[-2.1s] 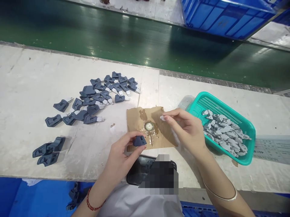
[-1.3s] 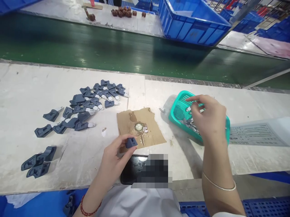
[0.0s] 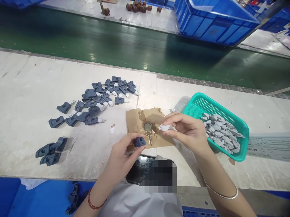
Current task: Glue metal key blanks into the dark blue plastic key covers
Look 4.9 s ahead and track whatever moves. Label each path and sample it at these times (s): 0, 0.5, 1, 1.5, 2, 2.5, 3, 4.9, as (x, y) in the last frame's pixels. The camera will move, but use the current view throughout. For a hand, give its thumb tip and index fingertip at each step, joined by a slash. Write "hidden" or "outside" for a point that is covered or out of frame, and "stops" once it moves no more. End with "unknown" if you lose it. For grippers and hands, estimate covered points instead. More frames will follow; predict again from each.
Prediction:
dark blue key cover: (140, 142) (140, 140) (139, 139) (135, 142) (134, 139) (130, 139) (131, 139) (89, 129)
light gray key blank: (164, 127) (149, 128) (149, 128) (156, 123) (154, 126) (141, 138) (139, 138) (99, 127)
left hand: (142, 146)/(143, 139) (142, 143)/(143, 136) (140, 142)/(142, 135) (141, 145)/(140, 140) (134, 137)/(135, 133) (134, 136)/(131, 135) (135, 137)/(133, 136) (70, 140)/(63, 132)
right hand: (163, 131)/(163, 127) (150, 129)/(146, 130) (149, 128)/(146, 129) (155, 122)/(152, 122) (154, 126)/(152, 124) (144, 139)/(141, 138) (143, 139)/(139, 139) (206, 120)/(200, 119)

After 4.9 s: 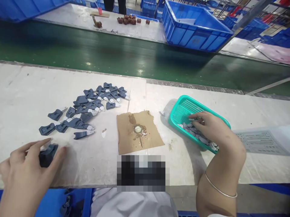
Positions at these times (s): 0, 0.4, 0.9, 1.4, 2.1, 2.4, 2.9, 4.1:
dark blue key cover: hidden (62, 156) (92, 155) (106, 153) (124, 141) (125, 142) (122, 141) (127, 142)
light gray key blank: hidden hidden (184, 113) (160, 125) (138, 129) (137, 129) (142, 126) (137, 129)
left hand: (61, 146)/(54, 139) (70, 150)/(71, 147) (96, 155)/(100, 145) (114, 152)/(115, 148) (128, 143)/(128, 137) (130, 142)/(129, 138) (128, 142)/(127, 140) (130, 142)/(138, 144)
right hand: (193, 121)/(187, 120) (192, 119)/(188, 120) (185, 112)/(184, 112) (162, 126)/(156, 119) (140, 131)/(135, 130) (140, 131)/(133, 131) (142, 126)/(141, 123) (139, 130)/(134, 130)

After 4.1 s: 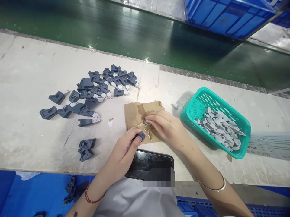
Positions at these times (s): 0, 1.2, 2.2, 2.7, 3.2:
dark blue key cover: (141, 136) (138, 137) (103, 153) (27, 152) (34, 147)
light gray key blank: (147, 121) (145, 132) (106, 153) hidden hidden
white glue bottle with blue cap: (271, 146) (271, 146) (271, 146) (255, 155) (236, 165)
left hand: (141, 135)/(148, 138) (138, 133)/(147, 137) (120, 139)/(109, 160) (46, 145)/(37, 160) (49, 143)/(48, 151)
right hand: (150, 122)/(144, 122) (147, 134)/(144, 133) unknown

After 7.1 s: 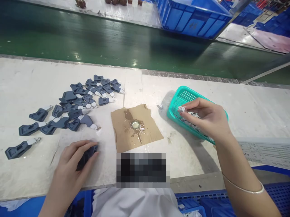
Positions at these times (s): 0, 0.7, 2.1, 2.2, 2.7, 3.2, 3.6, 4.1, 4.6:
dark blue key cover: (86, 157) (116, 148) (119, 144) (120, 142) (120, 143) (121, 146) (121, 147) (119, 151) (122, 156)
light gray key blank: (182, 109) (131, 141) (140, 123) (138, 124) (140, 121) (141, 121) (141, 120) (140, 126) (128, 150)
left hand: (93, 153)/(96, 144) (129, 139)/(131, 145) (120, 144)/(124, 136) (124, 144)/(125, 136) (124, 145)/(124, 136) (125, 145)/(123, 143) (127, 148)/(129, 143) (122, 151)/(131, 150) (124, 155)/(137, 148)
right hand: (179, 113)/(183, 113) (132, 150)/(135, 142) (140, 124)/(137, 123) (139, 125)/(135, 125) (140, 123)/(137, 122) (140, 122)/(139, 120) (140, 121)/(139, 121) (139, 127)/(138, 124) (131, 151)/(126, 148)

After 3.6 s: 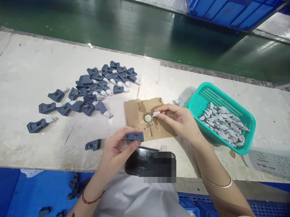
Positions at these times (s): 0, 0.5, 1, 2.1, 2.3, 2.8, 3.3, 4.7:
dark blue key cover: (135, 137) (133, 140) (136, 146) (139, 152) (138, 152) (60, 134) (67, 135) (67, 135)
dark blue key cover: (93, 145) (93, 145) (93, 145) (93, 145) (93, 145) (93, 145) (94, 145) (135, 133)
light gray key blank: (156, 113) (157, 118) (145, 141) (148, 147) (147, 146) (72, 125) (75, 126) (75, 126)
light gray key blank: hidden hidden hidden hidden hidden hidden (210, 109) (150, 118)
left hand: (140, 139)/(143, 134) (135, 141)/(143, 142) (138, 146)/(150, 141) (141, 152)/(142, 161) (140, 152)/(140, 163) (71, 132)/(67, 131) (87, 150)/(92, 139) (137, 139)/(138, 128)
right hand: (155, 114)/(153, 113) (157, 119)/(155, 117) (147, 142)/(141, 139) (149, 148)/(156, 155) (144, 146)/(152, 154) (206, 116)/(198, 115) (212, 108)/(207, 108) (151, 116)/(153, 122)

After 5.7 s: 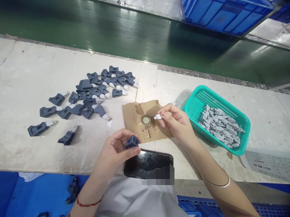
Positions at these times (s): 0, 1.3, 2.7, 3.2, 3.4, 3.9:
dark blue key cover: (38, 129) (38, 129) (38, 129) (28, 133) (30, 132) hidden
dark blue key cover: (132, 142) (139, 141) (139, 144) hidden hidden hidden
light gray key blank: (158, 116) (150, 136) (146, 141) hidden hidden hidden
dark blue cover with gray tip: (48, 112) (48, 112) (48, 112) (39, 113) hidden hidden
left hand: (144, 148)/(137, 141) (140, 141)/(147, 146) (142, 143)/(143, 151) (97, 126)/(86, 107) (89, 118)/(79, 100) (19, 80)/(0, 65)
right hand: (160, 112)/(159, 116) (153, 133)/(151, 135) (146, 136)/(147, 144) (161, 122)/(150, 124) (159, 122)/(149, 123) (160, 118)/(150, 120)

